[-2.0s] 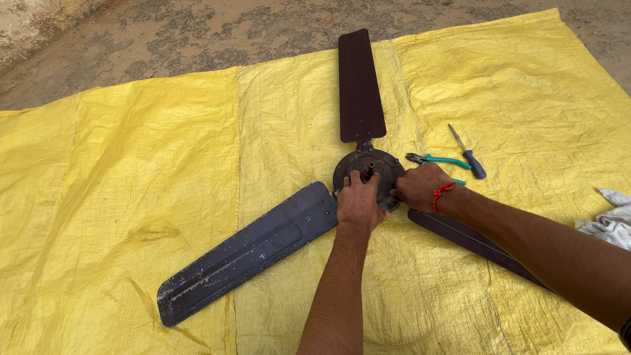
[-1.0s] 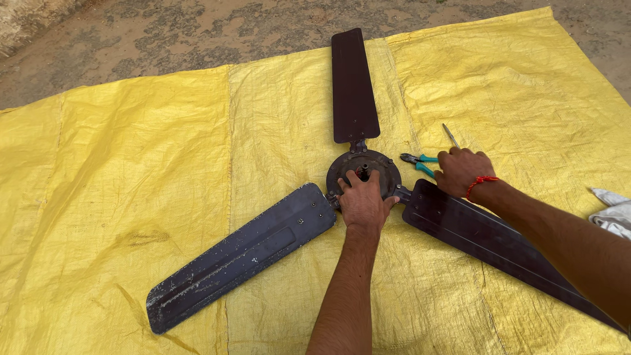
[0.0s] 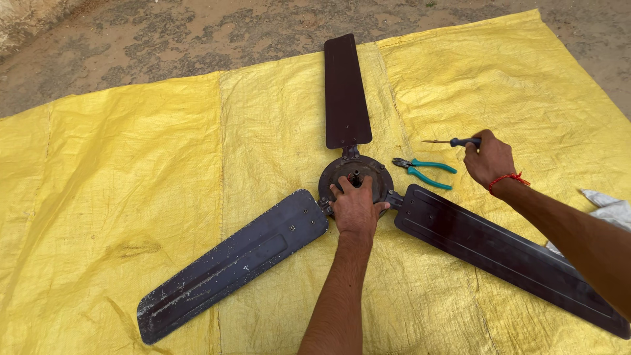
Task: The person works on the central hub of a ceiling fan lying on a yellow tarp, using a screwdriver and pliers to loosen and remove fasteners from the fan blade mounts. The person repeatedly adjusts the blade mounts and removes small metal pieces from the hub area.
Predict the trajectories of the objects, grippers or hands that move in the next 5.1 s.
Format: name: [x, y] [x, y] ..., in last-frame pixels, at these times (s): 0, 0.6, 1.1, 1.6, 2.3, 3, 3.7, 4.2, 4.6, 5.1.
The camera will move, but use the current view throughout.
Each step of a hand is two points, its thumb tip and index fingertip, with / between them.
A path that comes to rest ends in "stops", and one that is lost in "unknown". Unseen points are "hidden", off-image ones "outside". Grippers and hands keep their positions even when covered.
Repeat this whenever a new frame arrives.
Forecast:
blue-handled screwdriver: [456, 142] [421, 163] [412, 169] [409, 169] [407, 170] [407, 172] [404, 171] [406, 175] stops
right hand: [470, 148]/[476, 147] [435, 154]/[423, 149] [421, 161]/[413, 153] [419, 163]/[410, 154] [402, 168]/[406, 155] [399, 165]/[416, 161] [399, 177]/[402, 167] [397, 170]/[425, 165] stops

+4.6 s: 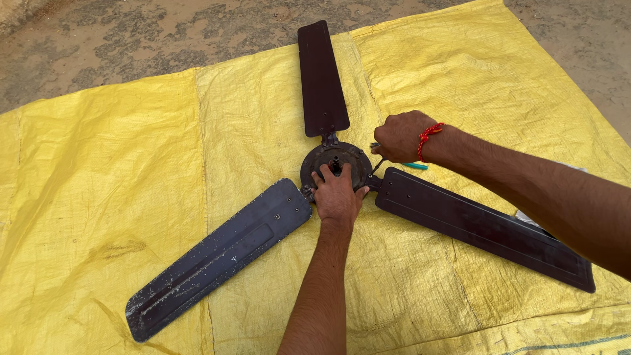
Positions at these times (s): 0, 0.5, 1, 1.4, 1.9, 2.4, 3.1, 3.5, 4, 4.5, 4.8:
blue-handled screwdriver: [383, 158] [379, 161] [383, 162] [378, 165] [381, 167] [376, 166] [377, 170] [378, 171] [380, 170] [375, 171] [374, 172]
right hand: [375, 158]/[400, 151] [377, 154]/[396, 150] [391, 170]/[392, 161] [387, 167]/[394, 160] [394, 160]/[401, 158] [390, 166]/[390, 158] [381, 179]/[383, 167] [381, 180]/[389, 174] stops

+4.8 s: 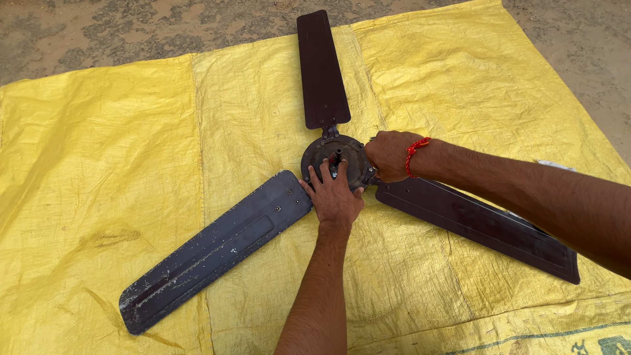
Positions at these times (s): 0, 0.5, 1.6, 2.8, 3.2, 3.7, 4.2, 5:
blue-handled screwdriver: [377, 169] hidden hidden hidden hidden [384, 153] [383, 150] [376, 158]
left hand: [361, 194]/[343, 162] [361, 192]/[343, 162] [367, 180]/[360, 182] [369, 182]/[365, 183] [379, 170]/[374, 163] [374, 168]/[374, 160] [362, 205]/[319, 144] [362, 199]/[322, 147]
right hand: [381, 176]/[393, 171] [382, 180]/[387, 168] [374, 167]/[371, 159] [366, 188]/[381, 163] [374, 178]/[389, 161] [380, 159]/[380, 140] [382, 158]/[381, 142] [370, 170]/[369, 155]

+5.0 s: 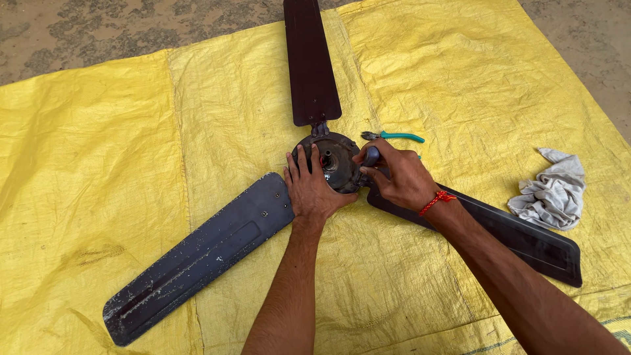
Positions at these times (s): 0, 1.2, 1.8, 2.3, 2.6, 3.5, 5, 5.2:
blue-handled screwdriver: [370, 160] [345, 99] [346, 100] [339, 95] [334, 101] [325, 104] [315, 102] [307, 102]
right hand: [363, 172]/[362, 156] [339, 102]/[339, 88] [341, 103]/[341, 91] [334, 101]/[335, 91] [328, 108]/[331, 98] [318, 107]/[320, 97] [307, 110]/[311, 100] [300, 112]/[306, 101]

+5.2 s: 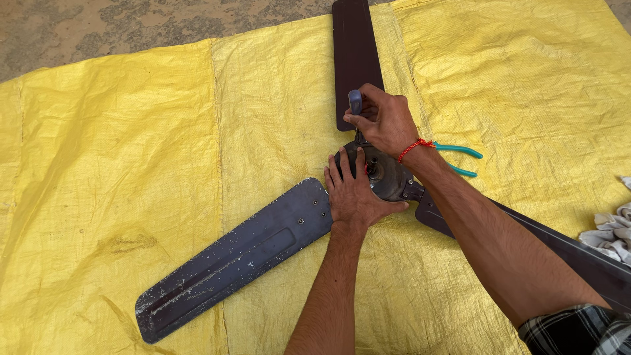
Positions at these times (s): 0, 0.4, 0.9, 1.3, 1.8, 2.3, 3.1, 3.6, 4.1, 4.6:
blue-handled screwdriver: [356, 108] [358, 111] [387, 114] [453, 140] [444, 147] [438, 154] [432, 150] [417, 173] [357, 170] [342, 184]
left hand: [407, 211]/[358, 150] [407, 211]/[358, 152] [408, 210]/[353, 151] [407, 212]/[354, 150] [405, 205]/[355, 150] [404, 202]/[354, 151] [404, 204]/[353, 152] [388, 219]/[333, 157] [345, 223]/[309, 174] [343, 222]/[308, 173]
right hand: [348, 118]/[355, 107] [350, 118]/[357, 110] [381, 110]/[391, 106] [459, 135]/[482, 130] [441, 146]/[452, 110] [426, 156]/[439, 121] [423, 149]/[434, 120] [413, 171]/[417, 141] [355, 172]/[344, 144] [357, 192]/[327, 174]

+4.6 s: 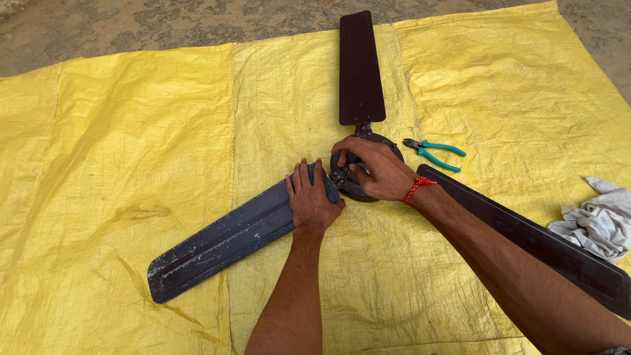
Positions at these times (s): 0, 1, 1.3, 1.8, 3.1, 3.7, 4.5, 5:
blue-handled screwdriver: [348, 161] [348, 164] [348, 169] [351, 166] [374, 158] [353, 152] stops
right hand: [360, 169]/[336, 151] [353, 174]/[339, 160] [352, 179]/[340, 159] [349, 176]/[341, 145] [367, 158]/[373, 134] [348, 157]/[346, 134] [343, 159]/[339, 133] [341, 161]/[338, 137]

